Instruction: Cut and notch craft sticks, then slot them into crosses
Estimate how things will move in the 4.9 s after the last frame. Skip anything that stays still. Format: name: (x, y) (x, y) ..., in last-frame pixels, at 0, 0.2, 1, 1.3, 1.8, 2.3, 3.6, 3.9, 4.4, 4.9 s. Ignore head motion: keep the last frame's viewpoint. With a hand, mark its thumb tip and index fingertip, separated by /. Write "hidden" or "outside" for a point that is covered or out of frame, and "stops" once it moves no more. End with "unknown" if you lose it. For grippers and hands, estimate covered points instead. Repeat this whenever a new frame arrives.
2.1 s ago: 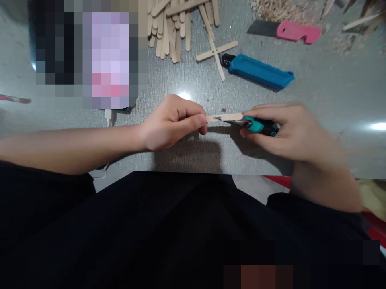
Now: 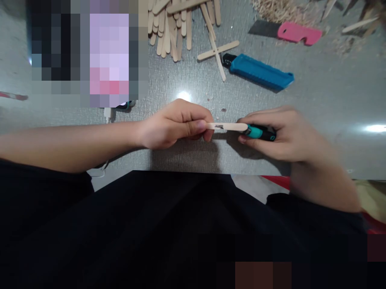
notched wooden craft stick: (222, 126) (217, 134) (220, 108) (219, 110) (221, 115) (215, 105) (221, 128) (220, 130) (220, 130) (217, 110)
teal-handled needle-nose pliers: (251, 132) (246, 134) (249, 120) (251, 121) (256, 120) (267, 116) (250, 129) (250, 132) (248, 133) (259, 110)
left hand: (223, 129)/(204, 143) (221, 136)/(205, 148) (221, 122)/(204, 137) (218, 120)/(203, 135) (225, 124)/(199, 140) (208, 126)/(191, 135) (218, 133)/(216, 143) (216, 133)/(212, 143) (217, 133)/(208, 145) (221, 127)/(203, 141)
right hand: (236, 142)/(238, 141) (233, 144)/(235, 143) (241, 128)/(239, 126) (252, 128)/(246, 122) (259, 127)/(254, 120) (270, 114)/(270, 104) (242, 131)/(237, 133) (243, 134)/(237, 138) (240, 138)/(236, 138) (248, 111)/(249, 114)

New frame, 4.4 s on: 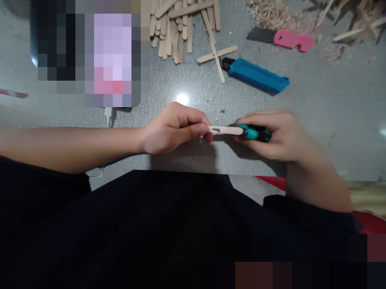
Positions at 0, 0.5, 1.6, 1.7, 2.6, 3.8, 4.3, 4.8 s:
notched wooden craft stick: (219, 129) (217, 110) (212, 103) (212, 103) (212, 102) (209, 92) (202, 85) (203, 81)
teal-handled needle-nose pliers: (247, 132) (256, 110) (246, 120) (246, 121) (244, 122) (245, 102) (242, 108) (242, 108)
blue utility knife: (256, 75) (256, 75) (256, 75) (256, 75) (256, 75) (256, 75) (256, 75) (268, 64)
left hand: (216, 132)/(208, 144) (220, 126)/(202, 140) (216, 121)/(213, 127) (215, 120)/(212, 126) (219, 121)/(215, 126) (214, 101)/(199, 111) (210, 90)/(194, 104) (208, 88)/(195, 104)
right hand: (239, 138)/(235, 139) (247, 112)/(247, 115) (234, 129)/(234, 127) (234, 127)/(234, 126) (233, 127)/(232, 127) (244, 100)/(244, 87) (260, 68)/(265, 67) (241, 90)/(247, 77)

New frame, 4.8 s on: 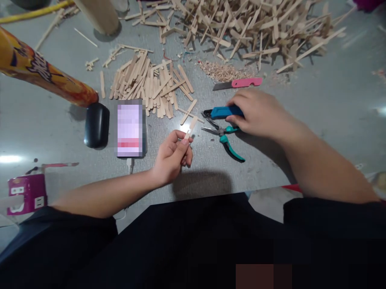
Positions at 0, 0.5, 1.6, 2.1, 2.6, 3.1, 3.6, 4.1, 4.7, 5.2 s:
notched wooden craft stick: (190, 130) (186, 128) (183, 128) (184, 128) (184, 128) (184, 128) (184, 129) (186, 130) (203, 142) (196, 149)
blue utility knife: (227, 112) (210, 112) (199, 117) (205, 116) (202, 108) (201, 116) (202, 111) (202, 110) (215, 115) (207, 144)
left hand: (193, 135)/(189, 144) (189, 135)/(187, 141) (184, 135)/(183, 150) (186, 133)/(189, 140) (184, 134)/(189, 138) (186, 134)/(190, 141) (185, 134)/(191, 137) (188, 138)/(195, 134) (198, 146)/(204, 147) (201, 148)/(194, 157)
right hand: (225, 119)/(226, 110) (226, 135)/(214, 98) (218, 134)/(204, 130) (223, 132)/(208, 129) (223, 128)/(209, 120) (221, 132)/(209, 125) (225, 127)/(213, 120) (228, 131)/(214, 117) (216, 138)/(223, 137) (208, 152)/(218, 153)

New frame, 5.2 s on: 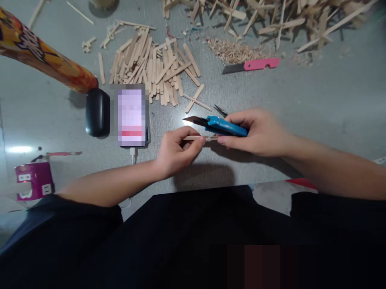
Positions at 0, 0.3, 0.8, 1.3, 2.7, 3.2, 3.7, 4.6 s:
notched wooden craft stick: (202, 138) (193, 128) (201, 123) (191, 106) (204, 125) (202, 123) (202, 123) (198, 117)
blue utility knife: (222, 126) (220, 111) (211, 116) (237, 102) (222, 127) (224, 125) (223, 125) (223, 120)
left hand: (208, 136)/(199, 146) (203, 132)/(189, 128) (206, 135)/(192, 135) (194, 117)/(189, 124) (202, 128)/(195, 141) (202, 125)/(192, 138) (205, 129)/(194, 140) (202, 125)/(194, 138)
right hand: (215, 141)/(226, 142) (200, 136)/(219, 135) (189, 138)/(201, 138) (213, 122)/(231, 111) (209, 143)/(231, 125) (213, 142)/(226, 127) (211, 144)/(228, 124) (209, 138)/(233, 117)

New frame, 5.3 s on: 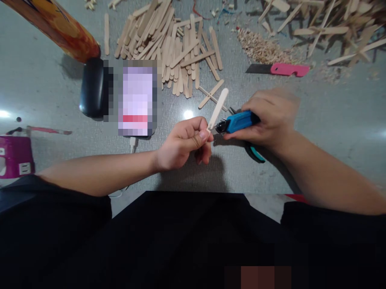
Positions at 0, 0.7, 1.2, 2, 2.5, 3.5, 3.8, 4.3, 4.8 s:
notched wooden craft stick: (215, 115) (213, 111) (215, 112) (215, 112) (216, 111) (203, 101) stops
blue utility knife: (239, 121) (242, 119) (239, 120) (240, 119) (240, 118) (261, 99) (274, 85) (265, 85) (264, 80)
left hand: (224, 129)/(205, 140) (221, 125)/(205, 136) (225, 127)/(207, 138) (225, 128)/(207, 139) (224, 125)/(206, 137) (209, 113)/(198, 127) (211, 115)/(198, 128) stops
right hand: (219, 137)/(244, 121) (223, 132)/(243, 123) (220, 133)/(242, 124) (222, 133)/(241, 119) (221, 133)/(242, 118) (236, 111)/(253, 102) (252, 91)/(250, 80) (247, 94)/(240, 71) (247, 86)/(248, 82)

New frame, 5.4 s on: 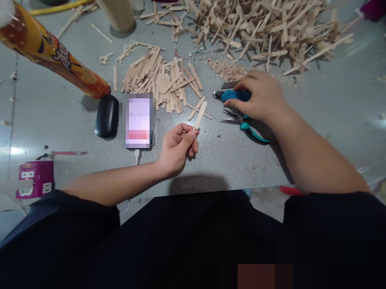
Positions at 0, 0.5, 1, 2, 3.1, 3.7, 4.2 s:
notched wooden craft stick: (199, 119) (206, 134) (203, 125) (225, 135) (212, 158) (217, 155) (213, 139)
wooden craft stick cross: (197, 108) (200, 108) (199, 119) (201, 127) (204, 130) (205, 128) (200, 124)
left hand: (202, 128)/(195, 136) (202, 140)/(194, 147) (195, 136)/(195, 138) (199, 128)/(192, 129) (202, 135)/(205, 131) (202, 136)/(205, 130) (201, 126)/(193, 130)
right hand: (223, 100)/(230, 95) (208, 120)/(204, 122) (215, 130)/(216, 128) (210, 142)/(222, 138) (205, 145)/(205, 151) (208, 144)/(215, 150) (205, 141)/(217, 136)

